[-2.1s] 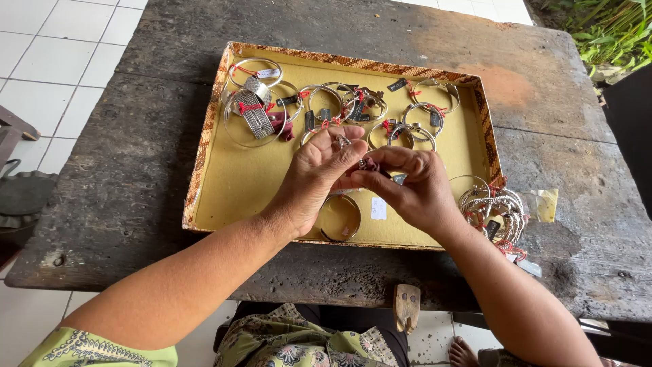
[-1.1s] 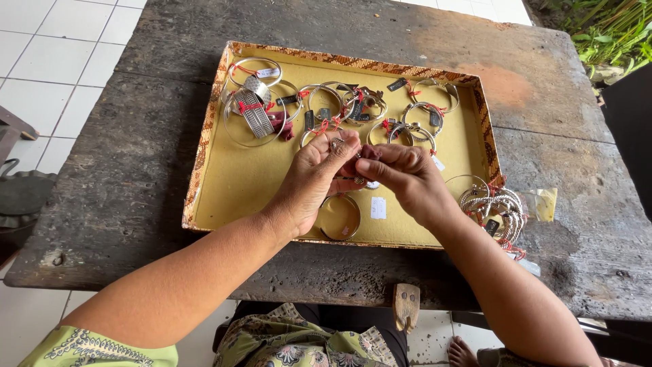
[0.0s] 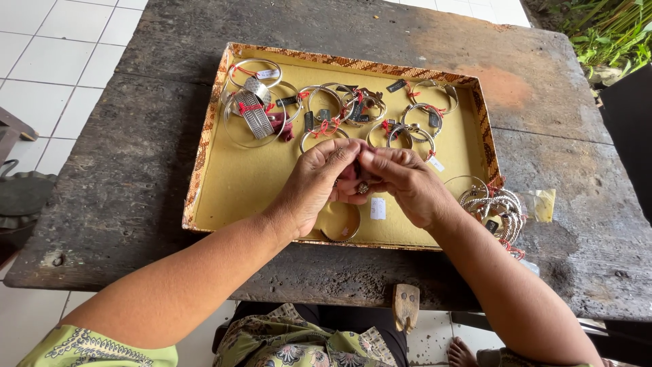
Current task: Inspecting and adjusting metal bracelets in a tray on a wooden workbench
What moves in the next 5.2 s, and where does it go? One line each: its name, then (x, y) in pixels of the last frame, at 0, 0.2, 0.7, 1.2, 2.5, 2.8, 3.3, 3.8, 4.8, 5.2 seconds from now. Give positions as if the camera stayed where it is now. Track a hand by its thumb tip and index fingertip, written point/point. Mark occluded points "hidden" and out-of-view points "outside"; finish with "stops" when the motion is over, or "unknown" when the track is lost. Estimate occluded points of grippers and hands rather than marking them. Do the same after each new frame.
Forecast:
twisted silver bracelet with tags: (351, 168) (353, 161) (345, 146) (346, 142) (343, 149) (351, 148) (344, 149) (360, 150) (369, 143) (366, 139)
maroon polishing cloth: (357, 163) (374, 147) (394, 136) (384, 151) (369, 152) (382, 146) (372, 149) (381, 140) (389, 131) (399, 123)
left hand: (357, 146)/(366, 148) (352, 138)/(364, 142) (328, 128)/(342, 126) (356, 145)/(357, 135) (371, 170)/(352, 168) (374, 171)/(351, 168) (370, 170)/(354, 167) (366, 174)/(364, 174) (358, 144)/(366, 135) (348, 139)/(358, 130)
right hand: (355, 155)/(344, 170) (371, 134)/(355, 155) (395, 118)/(370, 131) (362, 152)/(369, 145) (367, 146)/(355, 156) (386, 141)/(368, 144) (359, 158)/(360, 119) (371, 137)/(364, 155) (384, 127)/(370, 132) (412, 111)/(381, 109)

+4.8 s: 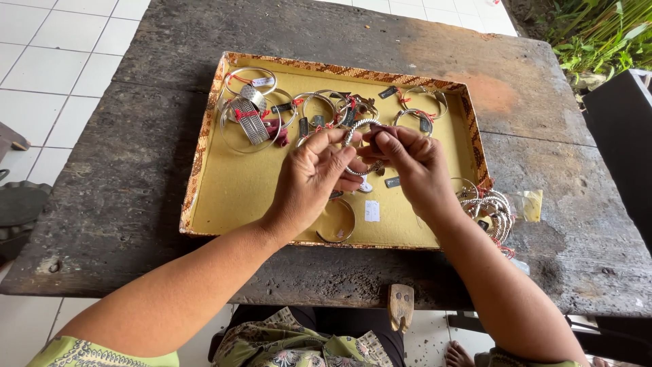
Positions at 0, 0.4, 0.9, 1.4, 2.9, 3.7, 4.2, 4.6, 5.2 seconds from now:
twisted silver bracelet with tags: (363, 147) (360, 143) (358, 149) (357, 163) (357, 164) (358, 173) (358, 179) (363, 170) (367, 166)
maroon polishing cloth: (382, 136) (392, 128) (382, 138) (370, 152) (385, 163) (373, 164) (374, 167) (385, 162) (390, 153)
left hand: (353, 147)/(360, 140) (343, 143)/(352, 134) (345, 140)/(358, 137) (378, 190)/(367, 122) (377, 185)/(369, 124) (383, 200)/(371, 143) (384, 205)/(373, 151) (386, 192)/(382, 147) (384, 186)/(379, 139)
right hand: (377, 131)/(364, 136) (403, 115)/(374, 114) (387, 140)/(371, 138) (371, 155)/(367, 163) (377, 160)/(367, 162) (370, 161)/(367, 157) (361, 167)/(361, 164) (388, 156)/(374, 144) (388, 133)/(381, 138)

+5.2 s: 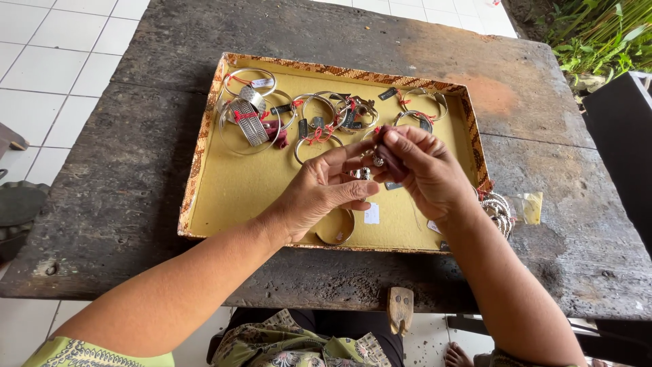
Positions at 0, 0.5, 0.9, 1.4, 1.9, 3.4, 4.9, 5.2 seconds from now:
twisted silver bracelet with tags: (366, 168) (365, 177) (369, 176) (365, 168) (355, 181) (368, 180) (365, 181) (358, 181)
maroon polishing cloth: (389, 155) (384, 170) (382, 167) (390, 158) (371, 187) (386, 175) (385, 172) (378, 175)
left hand: (383, 189)/(378, 141) (383, 201)/(382, 156) (381, 198)/(382, 155) (377, 190)/(376, 147) (376, 201)/(377, 152) (385, 211)/(379, 152) (385, 209)/(383, 151) (382, 208)/(375, 152)
right hand: (387, 136)/(380, 140) (376, 155)/(373, 162) (375, 147)/(372, 156) (387, 146)/(383, 140) (361, 181)/(359, 179) (374, 171)/(375, 160) (376, 168)/(377, 159) (363, 169)/(368, 161)

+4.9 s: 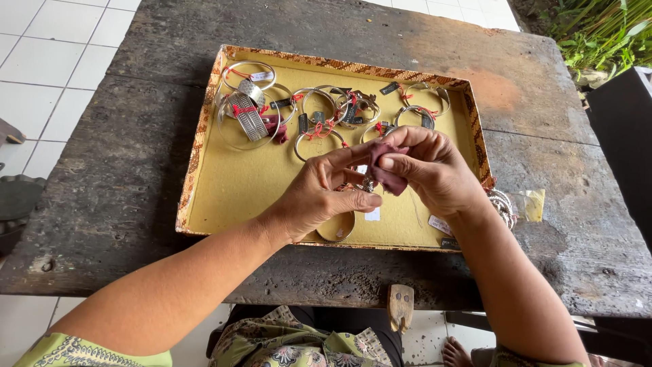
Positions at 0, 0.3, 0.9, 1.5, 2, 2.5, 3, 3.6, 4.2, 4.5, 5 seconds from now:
twisted silver bracelet with tags: (367, 178) (360, 178) (364, 177) (366, 171) (360, 177) (365, 173) (367, 173) (365, 164) (364, 181) (363, 180) (359, 171)
maroon polishing cloth: (387, 169) (380, 172) (387, 169) (388, 163) (380, 170) (383, 159) (385, 159) (396, 129) (377, 155) (372, 149) (361, 141)
left hand: (387, 207)/(386, 148) (384, 206)/(378, 149) (385, 204)/(382, 147) (384, 197)/(378, 152) (384, 206)/(376, 154) (382, 191)/(380, 149) (384, 197)/(380, 146) (376, 177)/(375, 143) (370, 160)/(382, 168) (364, 153)/(381, 169) (356, 139)/(374, 163)
right hand: (378, 165)/(380, 156) (365, 167)/(370, 158) (375, 162)/(381, 155) (381, 157)/(377, 150) (366, 166)/(372, 157) (376, 153)/(376, 145) (376, 153)/(376, 146) (389, 133)/(391, 120) (371, 164)/(368, 139) (372, 155)/(371, 146) (368, 156)/(359, 118)

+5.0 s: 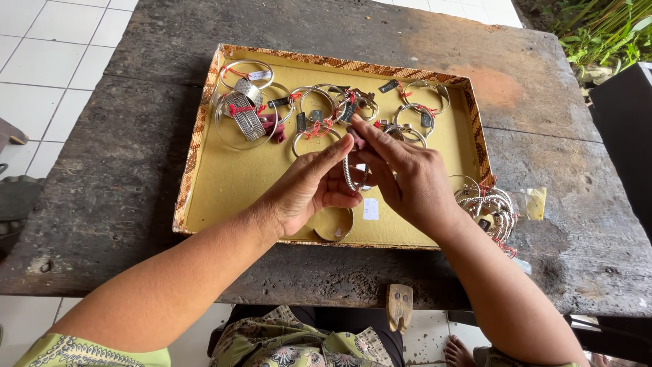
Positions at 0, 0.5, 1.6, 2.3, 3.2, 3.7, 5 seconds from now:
twisted silver bracelet with tags: (356, 170) (364, 174) (361, 158) (355, 168) stops
maroon polishing cloth: (358, 140) (368, 154) (382, 141) (366, 160) (367, 166) (388, 140) (368, 161)
left hand: (352, 138)/(371, 162) (370, 173)/(379, 162) (355, 146)/(362, 151) (354, 150)/(357, 164) (355, 159)/(354, 180) (348, 149)/(345, 171) (360, 153)/(356, 171)
right hand: (364, 154)/(354, 116) (375, 153)/(365, 138) (372, 149)/(378, 142) (358, 164)/(353, 166) (360, 164)/(356, 169) (392, 126)/(374, 127) (361, 165)/(352, 139)

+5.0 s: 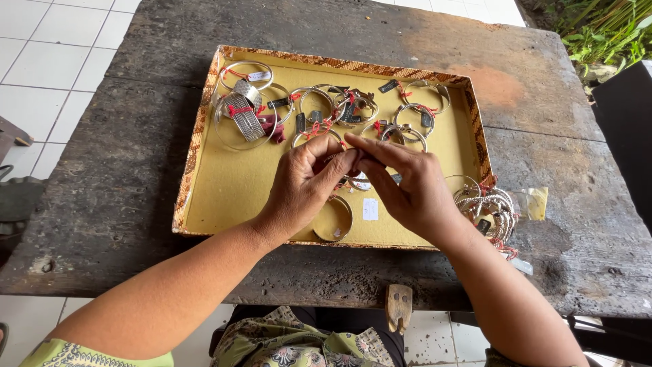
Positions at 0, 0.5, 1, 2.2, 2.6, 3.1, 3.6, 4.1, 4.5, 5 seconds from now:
twisted silver bracelet with tags: (354, 167) (357, 151) (350, 162) (341, 154) (346, 154) (350, 151) (350, 154) (355, 165) stops
maroon polishing cloth: (365, 160) (383, 158) (376, 159) (383, 150) (373, 152) (374, 156) (378, 135) (370, 161) stops
left hand: (357, 153)/(354, 170) (369, 172)/(355, 107) (375, 182)/(359, 113) (370, 180)/(342, 127) (370, 180)/(351, 131) (345, 139)/(353, 143) (342, 138)/(347, 150) (358, 156)/(357, 169) (357, 153)/(352, 167) (360, 159)/(351, 165)
right hand: (358, 165)/(348, 138) (379, 144)/(374, 159) (379, 145)/(355, 150) (389, 135)/(369, 135) (365, 157)/(362, 154) (362, 159)/(364, 146) (382, 128)/(361, 133) (377, 162)/(358, 154) (376, 167)/(356, 158) (378, 170)/(356, 166)

